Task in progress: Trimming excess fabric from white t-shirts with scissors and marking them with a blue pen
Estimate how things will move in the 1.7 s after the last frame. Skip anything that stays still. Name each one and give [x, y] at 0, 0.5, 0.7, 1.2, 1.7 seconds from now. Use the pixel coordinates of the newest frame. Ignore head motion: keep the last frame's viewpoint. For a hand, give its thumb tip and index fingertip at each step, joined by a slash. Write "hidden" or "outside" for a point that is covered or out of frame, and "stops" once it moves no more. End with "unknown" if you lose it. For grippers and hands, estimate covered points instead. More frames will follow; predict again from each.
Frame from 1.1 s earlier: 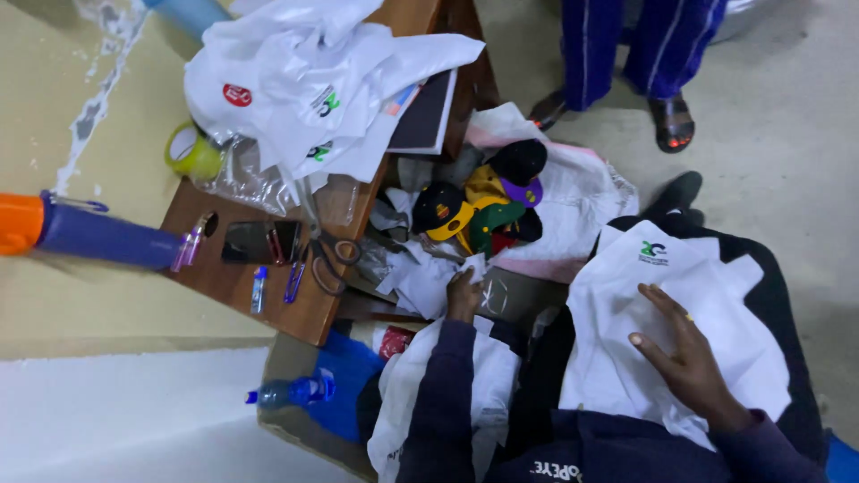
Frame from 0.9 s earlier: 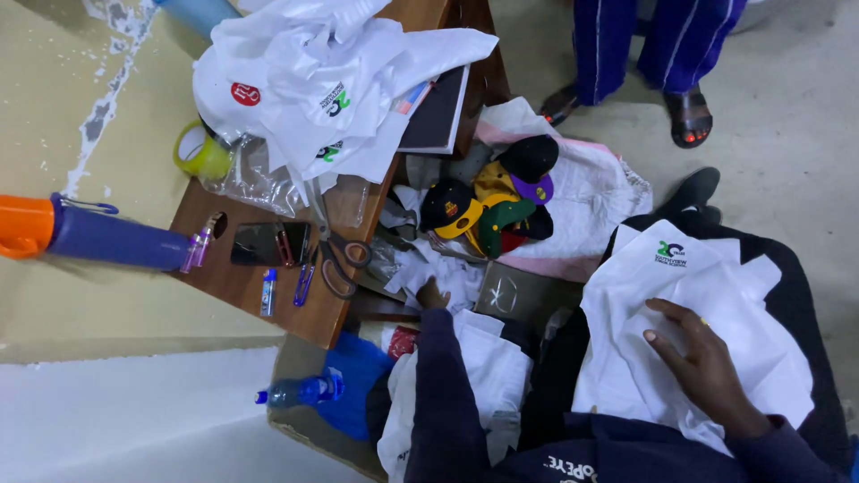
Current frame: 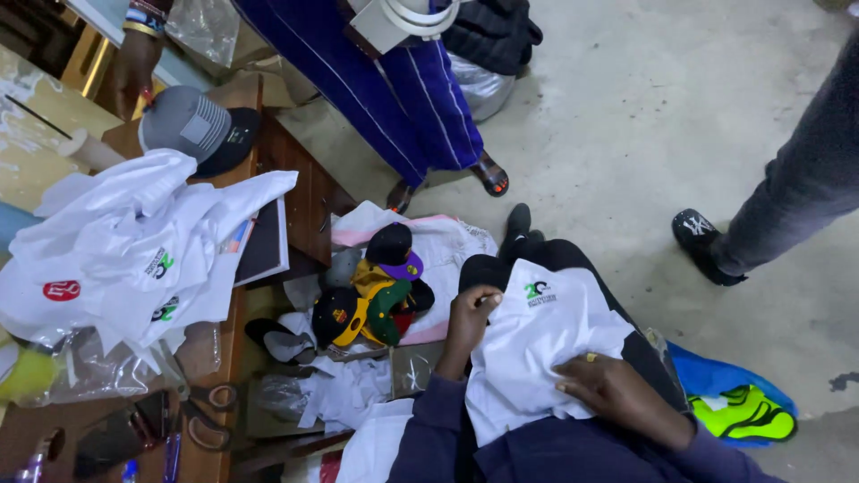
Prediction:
white cloth with green and black logo: [540, 346] [544, 374] [542, 380] [553, 366] [551, 373]
blue-purple pen: [172, 453] [172, 453] [172, 453] [184, 448] [196, 443]
left hand: [500, 300]/[502, 297] [482, 307]/[486, 307] [473, 326]/[477, 321] [212, 427]/[203, 423] [204, 450]/[193, 429]
right hand: [567, 384]/[561, 371] [557, 330]/[553, 324] [573, 336]/[562, 341] [597, 337]/[590, 339] [581, 342]/[578, 348]

